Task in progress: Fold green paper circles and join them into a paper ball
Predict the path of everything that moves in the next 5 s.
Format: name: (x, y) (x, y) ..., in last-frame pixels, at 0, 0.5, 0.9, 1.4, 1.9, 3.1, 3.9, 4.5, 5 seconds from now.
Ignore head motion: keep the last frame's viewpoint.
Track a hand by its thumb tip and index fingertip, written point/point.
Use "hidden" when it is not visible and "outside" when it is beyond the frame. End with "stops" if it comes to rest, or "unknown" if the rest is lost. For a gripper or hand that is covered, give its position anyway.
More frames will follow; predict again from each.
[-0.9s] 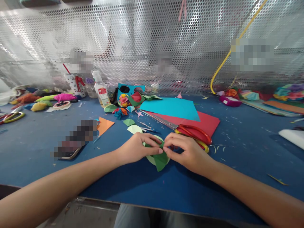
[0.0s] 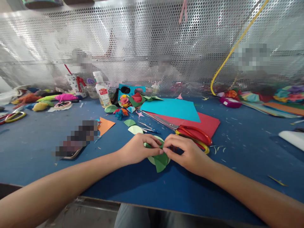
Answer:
left hand: (163, 151)/(163, 154) (163, 149)/(163, 150) (163, 151)/(162, 152) (161, 145)/(165, 148) (160, 148)/(163, 149) (159, 149)/(164, 153) (159, 153)/(162, 156) stops
right hand: (165, 149)/(165, 152) (166, 148)/(166, 152) (165, 149)/(165, 153) (168, 145)/(168, 150) (167, 148)/(168, 153) (166, 148)/(168, 152) (165, 154)/(166, 157) stops

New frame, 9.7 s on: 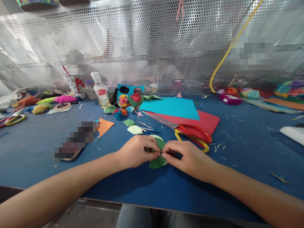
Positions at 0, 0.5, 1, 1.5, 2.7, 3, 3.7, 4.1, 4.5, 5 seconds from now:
dark green folded paper circle: (157, 158) (158, 156) (161, 158) (163, 161) (168, 166) (168, 165) (160, 153) stops
left hand: (159, 154)/(161, 156) (160, 150)/(162, 152) (160, 154)/(160, 155) (159, 156)/(159, 159) (163, 163)/(161, 163) (162, 159)/(161, 161) (162, 148)/(163, 148) (161, 146)/(164, 149) (161, 146)/(164, 146) (162, 145)/(164, 146)
right hand: (166, 154)/(166, 158) (166, 152)/(166, 154) (165, 151)/(166, 156) (166, 153)/(166, 157) (166, 156)/(165, 160) (166, 154)/(166, 158) (168, 146)/(168, 150) stops

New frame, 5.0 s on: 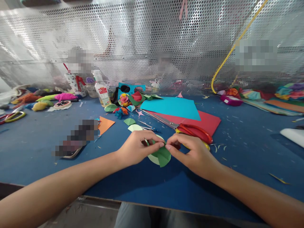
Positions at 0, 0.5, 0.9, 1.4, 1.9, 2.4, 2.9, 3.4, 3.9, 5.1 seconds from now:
dark green folded paper circle: (162, 154) (162, 152) (162, 154) (161, 156) (161, 156) (161, 160) (162, 158) (162, 156) (162, 156) (164, 154)
left hand: (163, 145)/(165, 145) (162, 145)/(165, 144) (162, 145)/(166, 145) (162, 147)/(165, 147) (162, 147)/(164, 148) (164, 153)/(167, 153) (162, 148)/(165, 149) (164, 147)/(165, 146) (165, 151)/(163, 150) (164, 149)/(163, 150)
right hand: (169, 145)/(169, 149) (169, 144)/(169, 148) (169, 146)/(168, 150) (168, 148)/(169, 153) (167, 149)/(168, 154) (167, 152)/(170, 157) (168, 148)/(169, 153) stops

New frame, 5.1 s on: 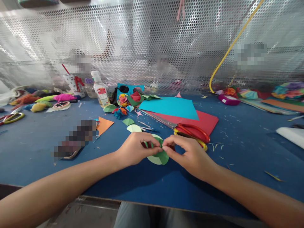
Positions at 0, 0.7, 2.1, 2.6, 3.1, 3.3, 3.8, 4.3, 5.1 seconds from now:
left hand: (162, 149)/(161, 150) (158, 146)/(162, 148) (162, 152)/(159, 151) (160, 147)/(161, 149) (159, 147)/(162, 149) (158, 146)/(162, 149) (160, 148)/(163, 149) (162, 153)/(164, 153) (158, 143)/(161, 144)
right hand: (166, 146)/(166, 151) (168, 145)/(166, 147) (165, 148)/(164, 152) (166, 146)/(165, 149) (166, 147)/(165, 150) (166, 147)/(165, 150) (166, 150)/(169, 156) (161, 176)/(178, 182) (165, 143)/(165, 146)

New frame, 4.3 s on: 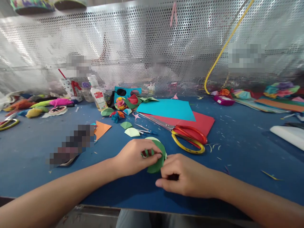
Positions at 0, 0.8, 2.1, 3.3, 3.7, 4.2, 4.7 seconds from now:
dark green folded paper circle: (156, 161) (156, 154) (156, 155) (157, 163) stops
left hand: (159, 156)/(161, 157) (155, 146)/(158, 147) (159, 155)/(155, 154) (160, 155)/(158, 151) (158, 155)/(156, 156) (158, 162)/(156, 159) (158, 162)/(158, 159)
right hand: (158, 180)/(176, 186) (162, 147)/(162, 149) (162, 151)/(161, 155) (159, 150)/(158, 149) (161, 154)/(161, 157) (162, 155)/(159, 156) (161, 155)/(158, 157)

